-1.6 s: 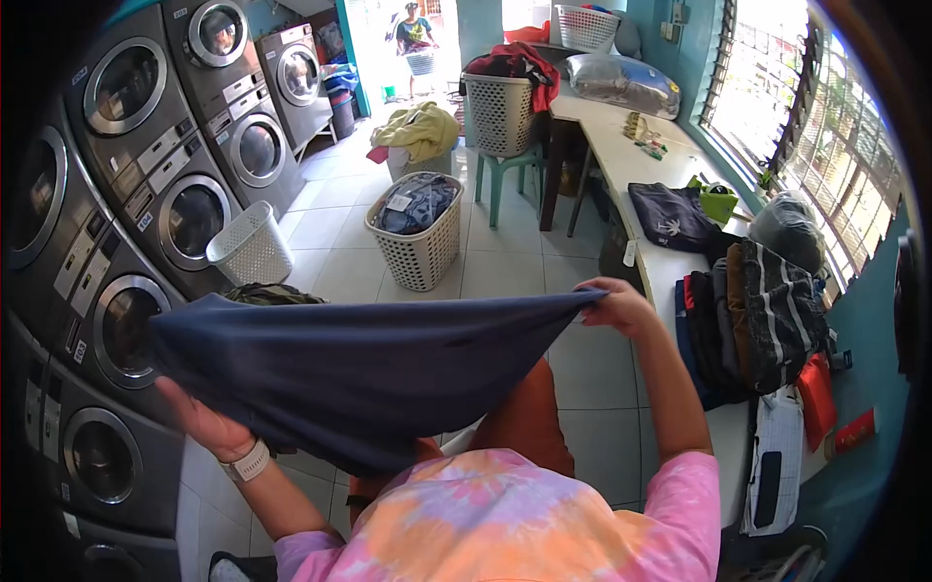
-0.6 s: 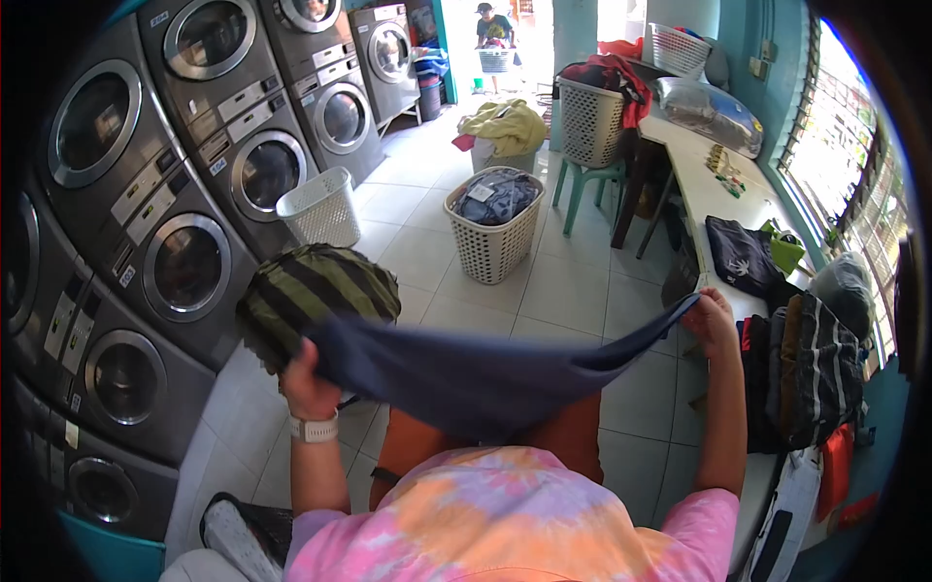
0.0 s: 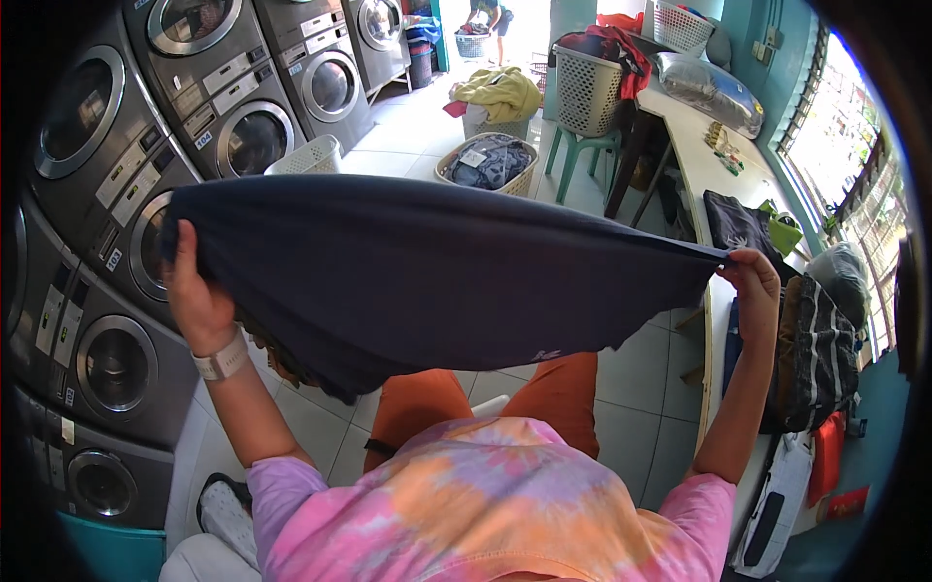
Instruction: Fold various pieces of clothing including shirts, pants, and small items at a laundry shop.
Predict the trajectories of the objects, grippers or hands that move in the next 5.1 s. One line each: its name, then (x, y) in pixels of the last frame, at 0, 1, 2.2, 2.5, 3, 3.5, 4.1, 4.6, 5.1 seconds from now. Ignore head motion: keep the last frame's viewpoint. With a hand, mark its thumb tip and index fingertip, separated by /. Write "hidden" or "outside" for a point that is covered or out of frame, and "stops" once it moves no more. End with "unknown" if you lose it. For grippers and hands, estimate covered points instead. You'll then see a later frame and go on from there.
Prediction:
navy blue shirt: (430, 276) (407, 256) (482, 371) (490, 367) (508, 332) (496, 382) stops
left hand: (183, 223)/(199, 203) (223, 200)/(236, 204) (326, 350)/(334, 349) (376, 372)/(379, 367) (357, 314)/(364, 303) (363, 429)/(366, 425) (391, 372)/(392, 358) (379, 376)/(380, 374) (365, 401)/(373, 403)
right hand: (741, 259)/(736, 255) (676, 191)/(660, 183) (667, 342)/(664, 333) (625, 382)/(628, 378) (665, 299)/(664, 297) (652, 363)/(657, 355) (649, 374)/(646, 365) (650, 365)/(640, 361) (641, 365)/(634, 356)

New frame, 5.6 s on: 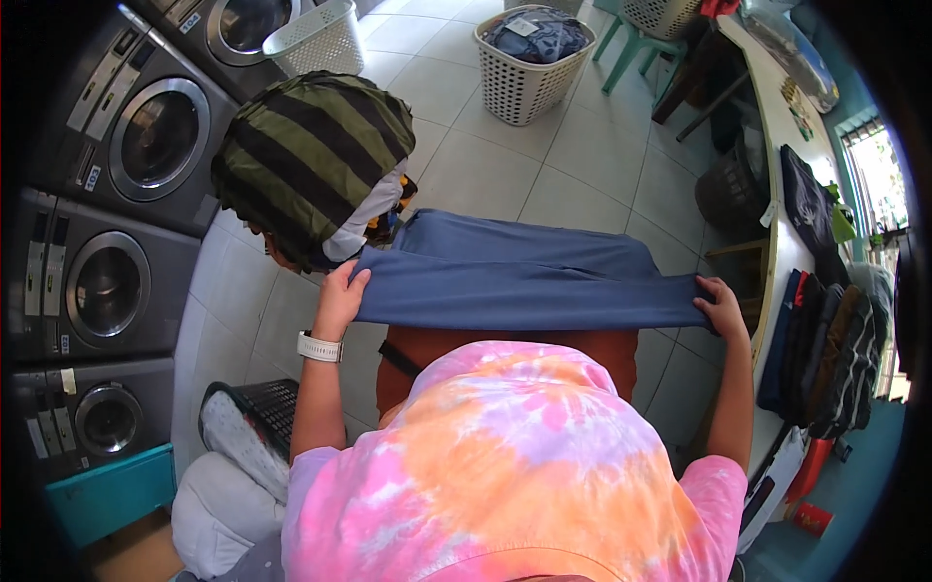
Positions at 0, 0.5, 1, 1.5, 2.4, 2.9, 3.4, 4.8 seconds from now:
navy blue shirt: (524, 279) (519, 286) (524, 293) (522, 288) (522, 297) (518, 292) (520, 291) (500, 278)
left hand: (368, 274)/(363, 267) (403, 240)/(398, 223) (412, 227)/(405, 224) (396, 201)/(395, 204) (402, 263)/(397, 247) (394, 287)/(382, 281) (392, 306)/(388, 309) (354, 237)/(375, 239)
right hand: (697, 302)/(698, 278) (657, 270)/(652, 274) (634, 253)/(622, 267) (668, 252)/(667, 244) (584, 263)/(584, 258) (574, 253)/(579, 255) (567, 254)/(574, 257) (557, 239)/(562, 240)

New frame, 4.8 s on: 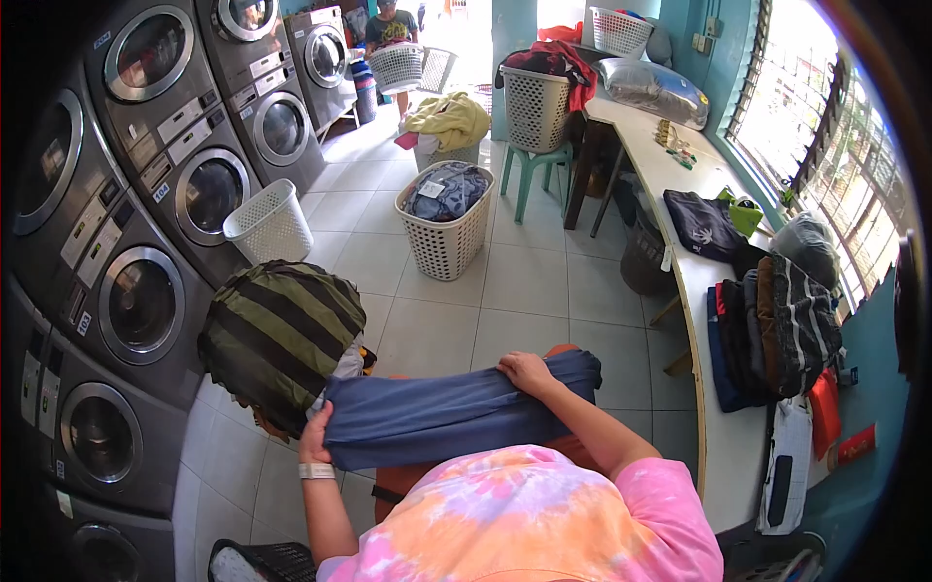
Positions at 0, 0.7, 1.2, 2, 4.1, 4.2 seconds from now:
navy blue shirt: (459, 412) (449, 414) (485, 410) (487, 410) (508, 401) (510, 402)
left hand: (329, 402)/(347, 402) (296, 402)/(311, 405) (402, 413)/(396, 398) (405, 455)/(389, 435) (427, 408)/(411, 390) (426, 408)/(410, 389)
right hand: (498, 366)/(502, 365) (458, 364)/(464, 364) (461, 370)/(467, 370) (434, 402)/(439, 381) (456, 431)/(455, 400) (456, 431)/(455, 400)

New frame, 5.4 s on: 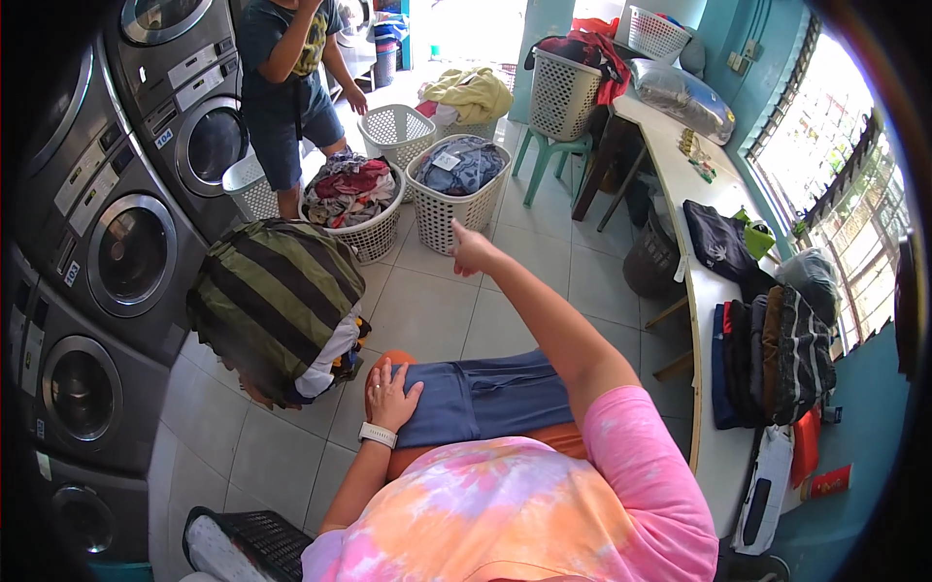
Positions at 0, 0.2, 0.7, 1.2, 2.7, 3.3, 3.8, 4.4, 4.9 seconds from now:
navy blue shirt: (488, 397) (484, 401) (492, 399) (543, 378) (555, 379) (552, 389) (539, 384) (551, 364) (553, 378)
left hand: (420, 387)/(402, 364) (411, 391)/(384, 371) (410, 401)/(401, 391) (519, 426)/(533, 397) (431, 398)/(419, 376) unknown
right hand: (453, 253)/(457, 224) (444, 356)/(435, 322) (460, 396)/(458, 370) (525, 375)/(517, 373) (583, 353)/(572, 352) (590, 380)/(583, 375) (553, 343)/(546, 347) (557, 311)/(543, 314) (601, 361)/(588, 373)

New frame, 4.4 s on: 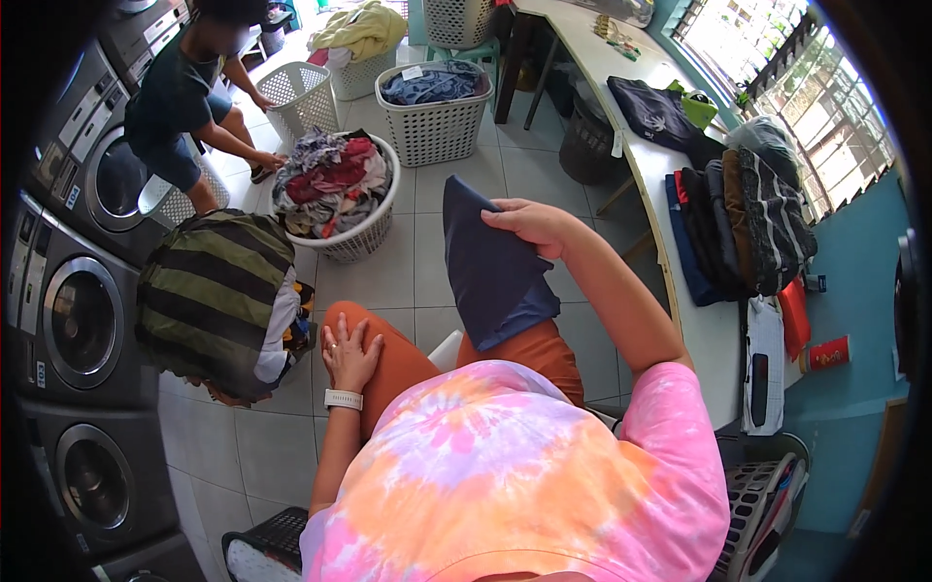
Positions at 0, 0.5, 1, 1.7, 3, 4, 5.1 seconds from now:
navy blue shirt: (495, 269) (513, 282) (520, 281) (511, 283) (506, 279) (652, 102) (661, 112)
left hand: (380, 340)/(364, 323) (378, 341)/(362, 322) (374, 340)/(358, 322) (456, 283)/(464, 289) (492, 340)/(502, 328) (356, 346)/(342, 329) (356, 344)/(344, 328)
right hand: (484, 211)/(473, 219) (556, 255)/(546, 270) (546, 249)/(538, 258) (533, 234)/(522, 244) (534, 287)/(525, 300) (692, 116)/(677, 111) (685, 130)/(702, 138)

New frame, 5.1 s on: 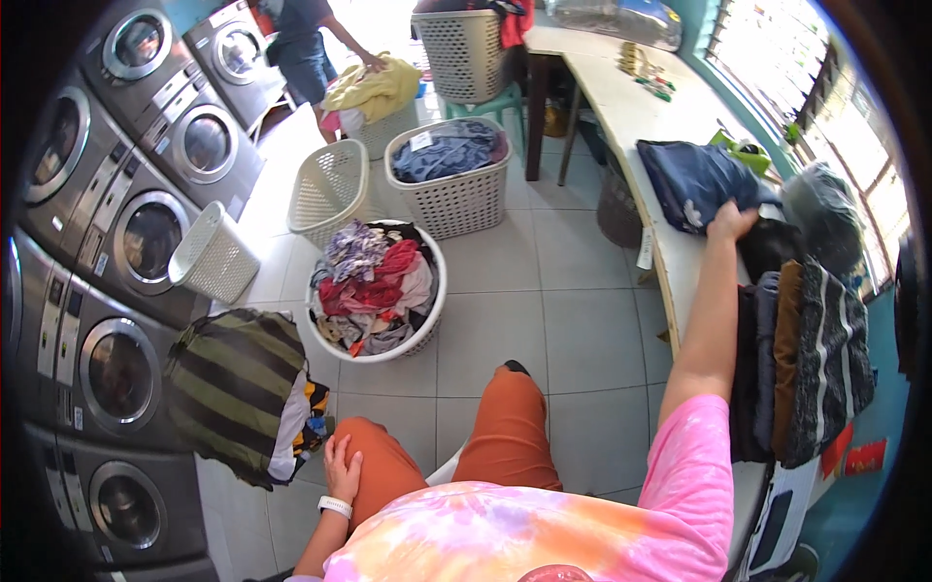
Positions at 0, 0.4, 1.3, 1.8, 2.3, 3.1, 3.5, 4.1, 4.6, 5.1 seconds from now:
left hand: (359, 456)/(347, 438) (359, 457)/(347, 440) (357, 293)/(369, 260) (402, 237)/(418, 204) (312, 159)/(290, 118) (352, 425)/(340, 411) (265, 455)/(261, 470) (260, 457)/(264, 460) (264, 465)/(266, 466) (265, 471)/(267, 470)
right hand: (729, 195)/(749, 201) (663, 183)/(675, 162) (652, 284)/(681, 244) (656, 293)/(674, 249) (656, 293)/(674, 250) (674, 279)/(686, 240) (680, 274)/(690, 235) (675, 275)/(682, 234) (674, 287)/(684, 248) (663, 286)/(673, 250)

